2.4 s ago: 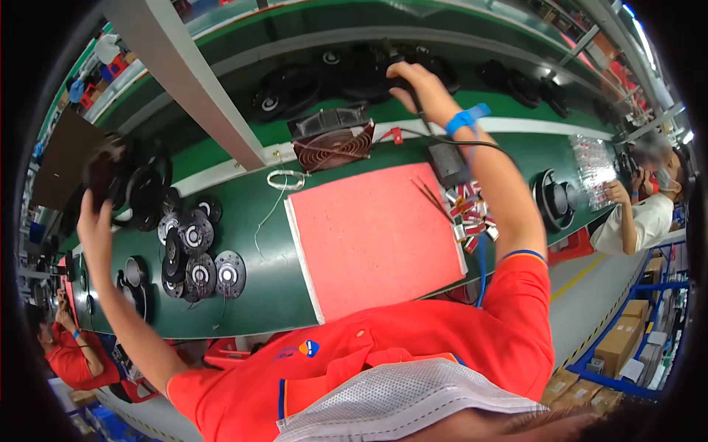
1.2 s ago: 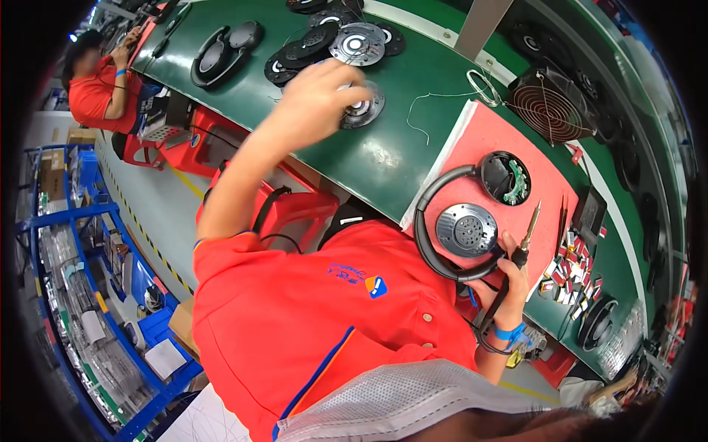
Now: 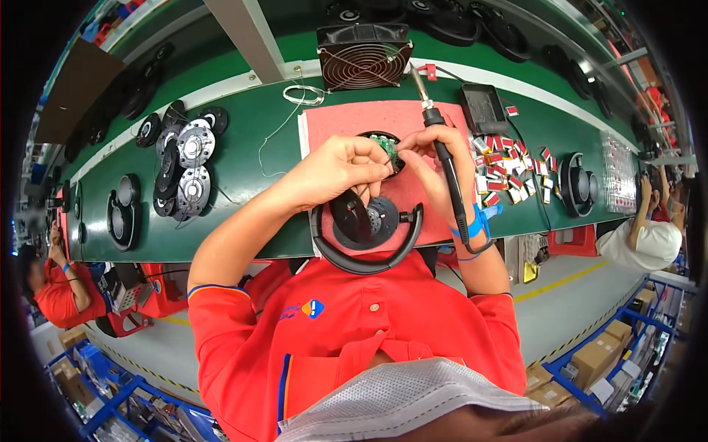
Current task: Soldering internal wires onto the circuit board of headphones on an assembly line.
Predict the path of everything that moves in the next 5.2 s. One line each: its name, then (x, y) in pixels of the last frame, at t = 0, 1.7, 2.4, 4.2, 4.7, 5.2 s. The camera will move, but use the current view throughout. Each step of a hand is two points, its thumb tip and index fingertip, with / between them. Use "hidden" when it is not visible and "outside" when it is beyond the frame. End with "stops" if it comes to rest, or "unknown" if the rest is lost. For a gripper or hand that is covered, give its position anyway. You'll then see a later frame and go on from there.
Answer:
black-handled soldering iron: (440, 144) (435, 160) (446, 161) (437, 192) stops
left hand: (387, 171)/(388, 178) (383, 162)/(382, 158) (373, 155)/(371, 155) stops
right hand: (404, 157)/(419, 138) (404, 169)/(412, 150) (429, 193)/(431, 156) (426, 179)/(421, 183) stops

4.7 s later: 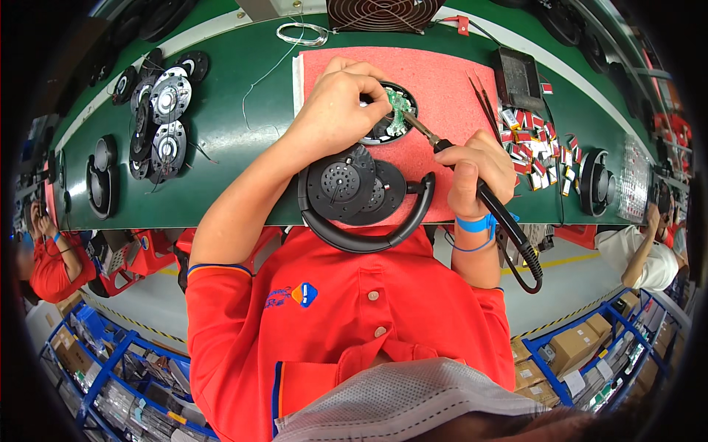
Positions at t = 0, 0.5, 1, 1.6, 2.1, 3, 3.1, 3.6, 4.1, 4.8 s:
right hand: (450, 152)/(446, 156) (444, 152)/(442, 157) (445, 153)/(442, 158) (455, 159)/(446, 160) (453, 159)/(442, 160) (462, 160)/(449, 158) (464, 159)/(450, 158) (463, 161)/(449, 160) (448, 156)/(439, 158) (451, 158)/(441, 159)

